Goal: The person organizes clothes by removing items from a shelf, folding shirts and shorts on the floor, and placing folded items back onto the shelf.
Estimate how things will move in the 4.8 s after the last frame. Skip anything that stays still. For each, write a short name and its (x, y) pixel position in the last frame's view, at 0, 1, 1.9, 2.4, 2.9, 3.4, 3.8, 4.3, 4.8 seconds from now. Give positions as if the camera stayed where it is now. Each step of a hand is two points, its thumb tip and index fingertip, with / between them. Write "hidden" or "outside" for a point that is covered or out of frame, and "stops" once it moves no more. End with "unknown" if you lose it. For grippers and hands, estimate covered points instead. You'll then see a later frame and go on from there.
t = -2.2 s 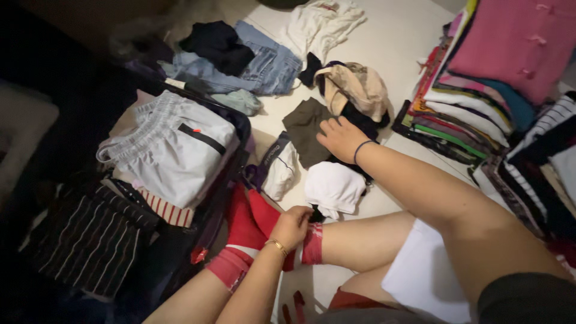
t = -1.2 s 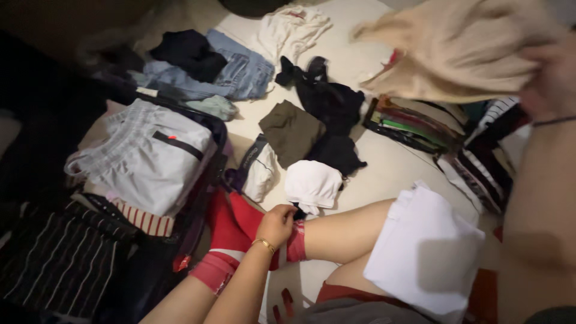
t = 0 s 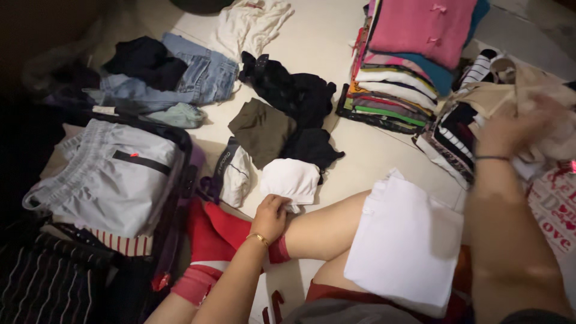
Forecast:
beige bra: (522, 97) (543, 95) stops
black padded bra: (272, 81) (266, 72) (332, 219) (320, 255) (348, 298) outside outside outside hidden
left hand: (283, 207)/(288, 201) (275, 206)/(278, 203) (319, 227)/(294, 176) (283, 223)/(291, 197) (305, 253)/(297, 191) (517, 287)/(527, 246) outside outside outside
right hand: (511, 101)/(532, 93) (294, 73)/(291, 65) (394, 183)/(362, 145) (361, 216)/(355, 190) (376, 244)/(363, 197) outside outside outside outside

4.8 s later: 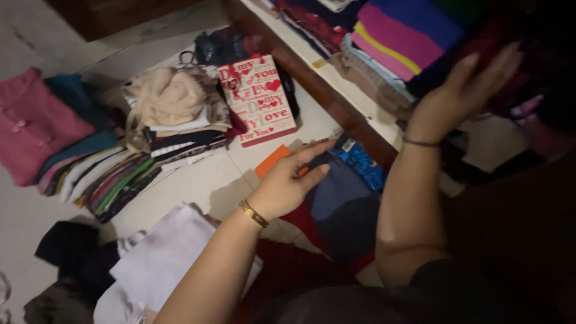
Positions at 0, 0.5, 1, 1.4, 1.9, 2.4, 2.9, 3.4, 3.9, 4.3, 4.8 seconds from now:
black crop top: (68, 245) (68, 245) (68, 245) (68, 245) (55, 268) outside outside outside outside outside hidden
black shorts: (99, 274) (99, 274) (99, 274) (99, 274) (99, 274) (26, 318) outside outside outside outside outside
left hand: (327, 170)/(333, 144) (196, 217)/(194, 188) outside/(64, 323) outside outside outside outside outside outside outside outside
right hand: (477, 63)/(516, 54) (190, 156)/(187, 148) (61, 299)/(63, 285) (55, 277)/(87, 257) (68, 272)/(76, 256) outside outside outside outside outside outside

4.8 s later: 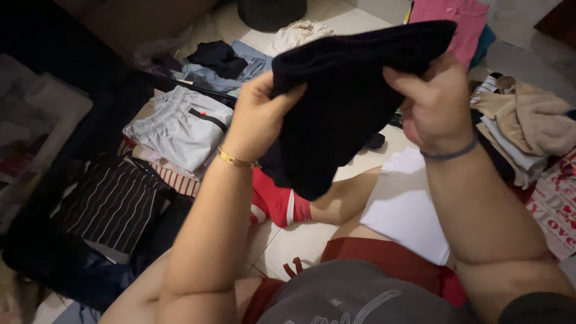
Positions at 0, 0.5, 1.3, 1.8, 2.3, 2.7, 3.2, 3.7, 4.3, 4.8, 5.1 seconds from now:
black shorts: (342, 99) (324, 97) (303, 113) (308, 69) (314, 106) (294, 137) (270, 139) (256, 116) (306, 188) (298, 177) (294, 172)
left hand: (302, 86)/(309, 74) (272, 69)/(269, 57) (208, 63)/(209, 55) (155, 10)/(163, 22) (208, 34)/(221, 43) (291, 78)/(293, 67) (246, 79)/(256, 71) (210, 64)/(205, 65) (297, 240)/(286, 236) (278, 179)/(274, 172) (286, 192)/(286, 182)
right hand: (390, 73)/(393, 43) (357, 59)/(359, 29) (392, 39)/(379, 16) (445, 11)/(438, 9) unknown

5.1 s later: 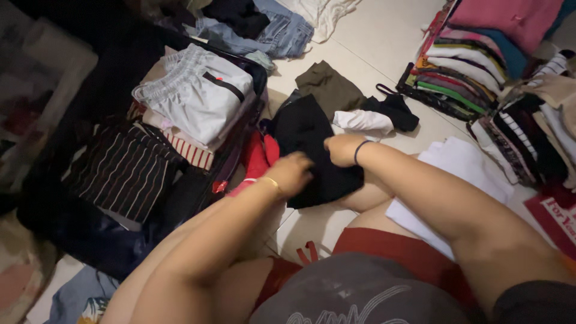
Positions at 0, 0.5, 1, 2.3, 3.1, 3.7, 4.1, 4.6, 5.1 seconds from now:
black crop top: (321, 309) (321, 309) (321, 309) (251, 197) (300, 173) (294, 162) (263, 171) (303, 184) (364, 158)
black shorts: (317, 153) (318, 158) (311, 160) (325, 207) stops
left hand: (307, 176)/(307, 164) (309, 183)/(310, 172) (297, 162)/(298, 152) (238, 110)/(293, 79) (269, 110)/(310, 90) (277, 121)/(302, 86) (274, 134)/(293, 138) (269, 108)/(302, 105) (313, 136)/(340, 139)
right hand: (335, 154)/(328, 148) (314, 123)/(331, 110) (306, 118)/(314, 118) (330, 195)/(319, 160) (356, 142)/(344, 136) (357, 134)/(346, 135) (348, 158)/(352, 125) (350, 175)/(333, 160) (385, 136)/(373, 115)

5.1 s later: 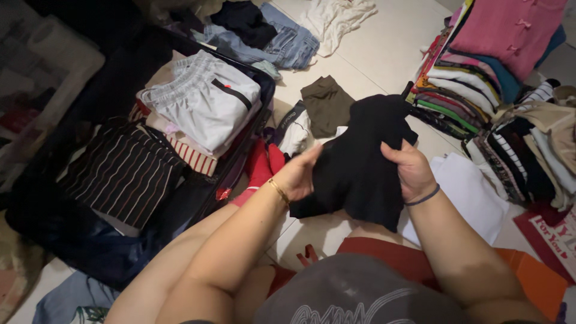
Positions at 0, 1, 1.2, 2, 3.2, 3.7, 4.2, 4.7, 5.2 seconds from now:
black crop top: (367, 162) (522, 185) (570, 200) outside outside hidden hidden hidden hidden
black shorts: (311, 200) (311, 200) (311, 200) (311, 200) (311, 200) (311, 200) (329, 168) (317, 168) (342, 152)
left hand: (316, 143)/(339, 147) (482, 167)/(503, 117) (525, 174)/(558, 135) outside (562, 199)/outside (424, 142)/(437, 131) (329, 176)/(318, 147) (315, 186)/(318, 158) (313, 132)/(328, 140)
right hand: (383, 145)/(372, 125) (569, 197)/outside outside outside outside outside (444, 195)/(462, 169) (426, 196)/(442, 170) (422, 197)/(426, 185)

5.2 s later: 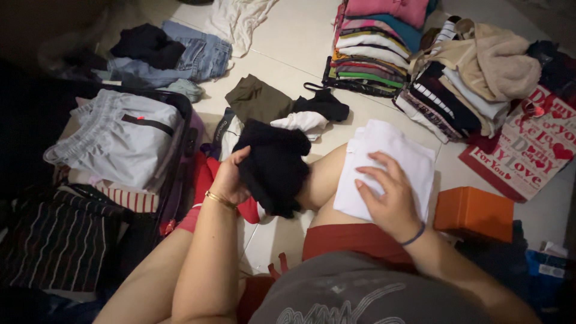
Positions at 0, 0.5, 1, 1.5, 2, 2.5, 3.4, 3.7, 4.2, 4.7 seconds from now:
black shorts: (273, 167) (347, 143) outside outside outside outside hidden hidden hidden hidden
left hand: (250, 150)/(268, 152) (274, 134)/(307, 125) (464, 166)/(496, 179) outside (526, 222)/(534, 222) (504, 209)/(506, 207) (446, 164)/(461, 147) (357, 151)/(346, 133) (360, 191)/(346, 173) (293, 179)/(289, 174)
right hand: (359, 185)/(360, 172) (328, 233)/(310, 221) (539, 172)/(503, 142) outside outside outside unknown

